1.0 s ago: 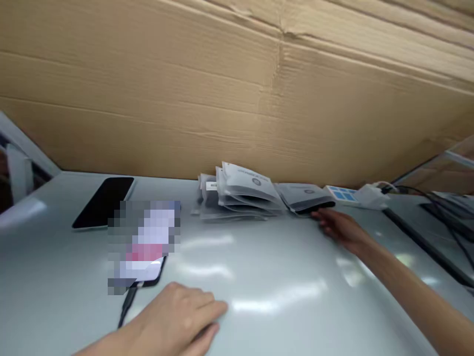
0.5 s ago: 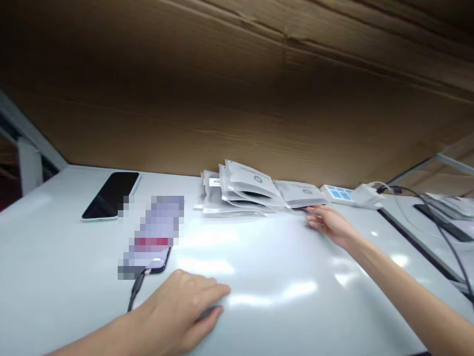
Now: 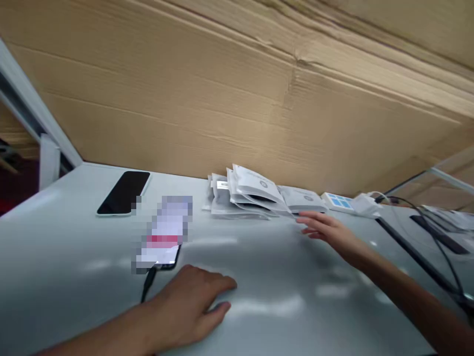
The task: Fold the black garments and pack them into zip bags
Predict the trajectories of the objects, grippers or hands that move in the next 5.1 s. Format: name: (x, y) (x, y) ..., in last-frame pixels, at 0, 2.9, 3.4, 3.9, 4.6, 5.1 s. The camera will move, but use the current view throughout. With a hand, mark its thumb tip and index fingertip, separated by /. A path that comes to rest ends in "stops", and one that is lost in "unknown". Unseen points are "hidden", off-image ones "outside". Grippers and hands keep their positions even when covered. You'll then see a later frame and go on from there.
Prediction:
black garment: hidden hidden (239, 290) (244, 284) (247, 282) (280, 286)
frosted zip bag with logo: (258, 185) (283, 295) (321, 287) (360, 279) stops
right hand: (303, 219)/(297, 214) (307, 295)/(313, 315) unknown

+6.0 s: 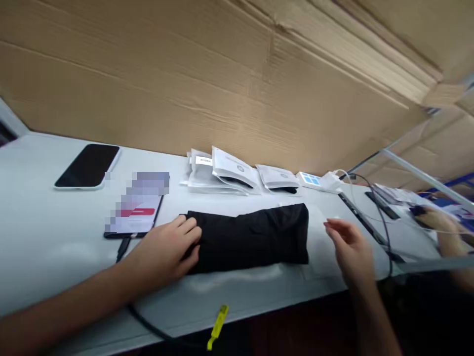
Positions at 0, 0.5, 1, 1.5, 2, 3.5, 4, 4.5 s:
black garment: (248, 238) (243, 239) (246, 236) (238, 253) (230, 260) (229, 261) (232, 255) (240, 244)
left hand: (194, 242)/(193, 248) (193, 240)/(190, 246) (199, 244)/(196, 241) (197, 241)/(195, 236) (188, 202)/(180, 210) unknown
right hand: (326, 223)/(327, 222) (288, 227)/(288, 228) (270, 246)/(264, 238) (290, 232)/(282, 226) (287, 213)/(289, 217) (280, 299)/(270, 274) (277, 276)/(269, 281) (308, 225)/(300, 221)

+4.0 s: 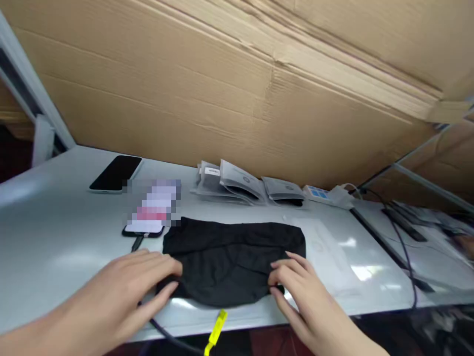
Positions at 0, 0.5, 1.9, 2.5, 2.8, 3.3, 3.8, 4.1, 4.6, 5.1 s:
black garment: (233, 259) (242, 248) (219, 240) (222, 241) (225, 244) (244, 243) (220, 249) (219, 249) (232, 266) (231, 272)
left hand: (172, 280)/(180, 278) (226, 259)/(232, 249) (211, 262)/(212, 257) (197, 259)/(210, 253) (179, 236)/(183, 240) (195, 247)/(205, 255) (185, 256)/(198, 251) (204, 238)/(210, 225) (228, 251)/(238, 243) (228, 249)/(233, 246)
right hand: (277, 284)/(269, 289) (311, 236)/(304, 232) (237, 239)/(227, 222) (253, 249)/(244, 232) (270, 233)/(271, 220) (276, 224)/(284, 205) (255, 233)/(254, 225) (239, 247)/(238, 235) (256, 264)/(259, 233) (295, 243)/(295, 226)

